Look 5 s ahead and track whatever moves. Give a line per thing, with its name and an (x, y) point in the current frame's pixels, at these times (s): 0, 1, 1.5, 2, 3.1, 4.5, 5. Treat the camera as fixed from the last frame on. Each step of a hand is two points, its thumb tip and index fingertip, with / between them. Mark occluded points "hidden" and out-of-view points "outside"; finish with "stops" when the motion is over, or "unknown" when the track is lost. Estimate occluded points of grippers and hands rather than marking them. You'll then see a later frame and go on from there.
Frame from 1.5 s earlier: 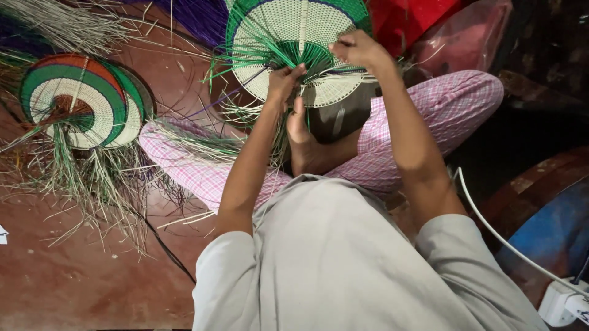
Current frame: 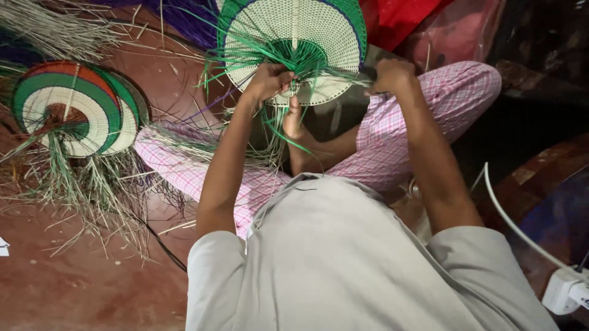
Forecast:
left hand: (295, 73)/(295, 79) (299, 69)/(298, 78) (296, 73)/(292, 85) (296, 68)/(287, 85) (300, 76)/(292, 86) (283, 73)/(285, 76) (281, 77)/(286, 71)
right hand: (369, 88)/(381, 69) (273, 119)/(282, 130) (309, 69)/(308, 75) (431, 36)/(419, 17) (297, 63)/(302, 73) (286, 84)/(287, 88) (286, 80)/(288, 88)

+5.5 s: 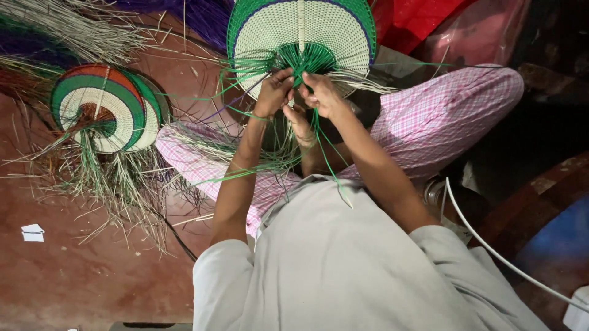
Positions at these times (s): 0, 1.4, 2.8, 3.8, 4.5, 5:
left hand: (291, 79)/(294, 71) (250, 166)/(250, 170) (257, 56)/(253, 57) (270, 70)/(253, 66) (295, 94)/(297, 86) (345, 100)/(342, 99)
right hand: (302, 69)/(303, 87) (295, 62)/(303, 87) (296, 70)/(292, 78) (295, 71)/(291, 79) (294, 73)/(290, 79) (302, 101)/(291, 90)

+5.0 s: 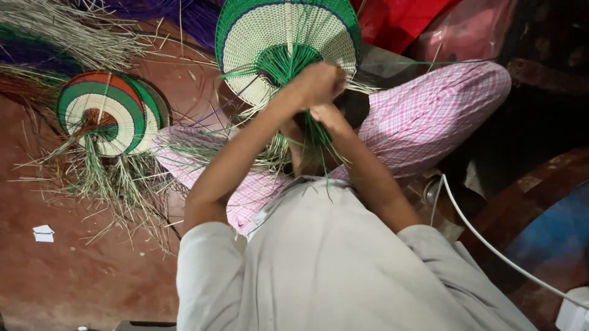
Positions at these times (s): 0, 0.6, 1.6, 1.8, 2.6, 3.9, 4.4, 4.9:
green and cream woven fan: (288, 45) (290, 46) (289, 47) (286, 46) (275, 51) (275, 51) (269, 51) (282, 47)
left hand: (335, 101)/(332, 101) (277, 83)/(274, 78) (290, 89)/(286, 94) (289, 88)/(286, 95) (283, 84)/(283, 94) (291, 85)/(286, 95) (284, 87)/(282, 85) (284, 89)/(285, 84)
right hand: (296, 104)/(286, 93) (292, 81)/(294, 86) (290, 82)/(293, 87) (292, 88)/(295, 88) (299, 88)/(294, 101) (301, 78)/(307, 84) (261, 133)/(263, 134) (333, 120)/(335, 114)

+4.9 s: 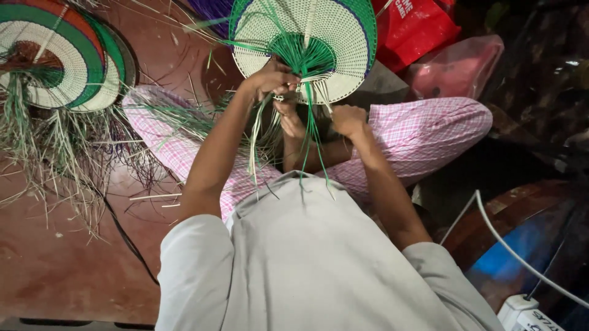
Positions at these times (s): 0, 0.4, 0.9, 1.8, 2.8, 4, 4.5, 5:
left hand: (298, 82)/(295, 76) (294, 71)/(293, 80) (303, 83)/(292, 89) (284, 84)/(285, 92) (316, 165)/(324, 171) (273, 68)/(269, 74) (286, 62)/(276, 77) (302, 102)/(299, 98)
right hand: (335, 123)/(336, 119) (312, 83)/(308, 88) (296, 87)/(302, 95) (296, 92)/(301, 92) (290, 76)/(300, 94) (308, 70)/(309, 102) (309, 71)/(305, 101) (310, 72)/(303, 97)

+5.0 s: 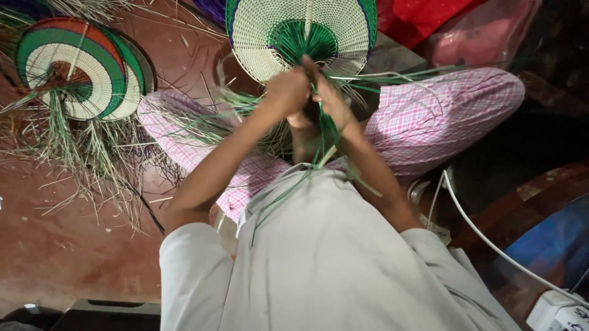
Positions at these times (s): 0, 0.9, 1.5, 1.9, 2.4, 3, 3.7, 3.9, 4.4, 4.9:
left hand: (303, 91)/(300, 87) (279, 72)/(273, 79) (294, 73)/(316, 64) (256, 147)/(259, 139) (71, 102)/(69, 104) (302, 79)/(287, 76) (297, 73)/(297, 80) (289, 78)/(285, 82) (293, 79)/(289, 81) (295, 63)/(293, 64)
right hand: (306, 58)/(304, 85) (319, 76)/(312, 69) (307, 79)/(309, 81) (308, 80)/(308, 79) (304, 78)/(307, 81) (307, 70)/(319, 82) (304, 74)/(301, 76) (300, 76)/(306, 84) (296, 80)/(300, 81) (305, 61)/(301, 71)

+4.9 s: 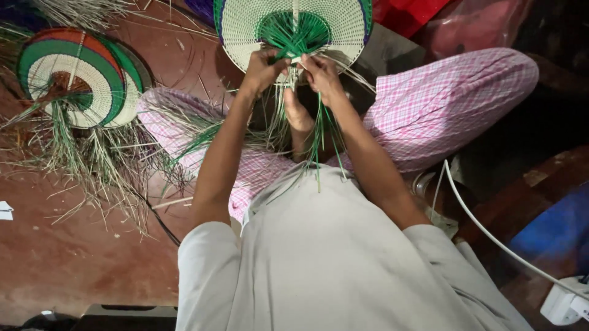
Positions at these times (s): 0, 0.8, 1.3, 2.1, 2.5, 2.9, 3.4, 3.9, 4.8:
green and cream woven fan: (294, 17) (285, 10) (284, 7) (275, 6) (274, 6) (309, 8) (289, 4) stops
left hand: (291, 59)/(290, 60) (288, 51)/(284, 59) (290, 56)/(289, 54) (287, 51)/(281, 50) (286, 52)/(281, 64) (302, 45)/(293, 57) (297, 49)/(294, 56) (292, 42)/(289, 54) (288, 42)/(282, 52)
right hand: (302, 57)/(298, 66) (297, 47)/(299, 60) (305, 57)/(306, 70) (294, 56)/(296, 55) (290, 60)/(299, 69) (312, 59)/(327, 70) (282, 33)/(287, 46) (313, 46)/(308, 47) (306, 47)/(303, 43)

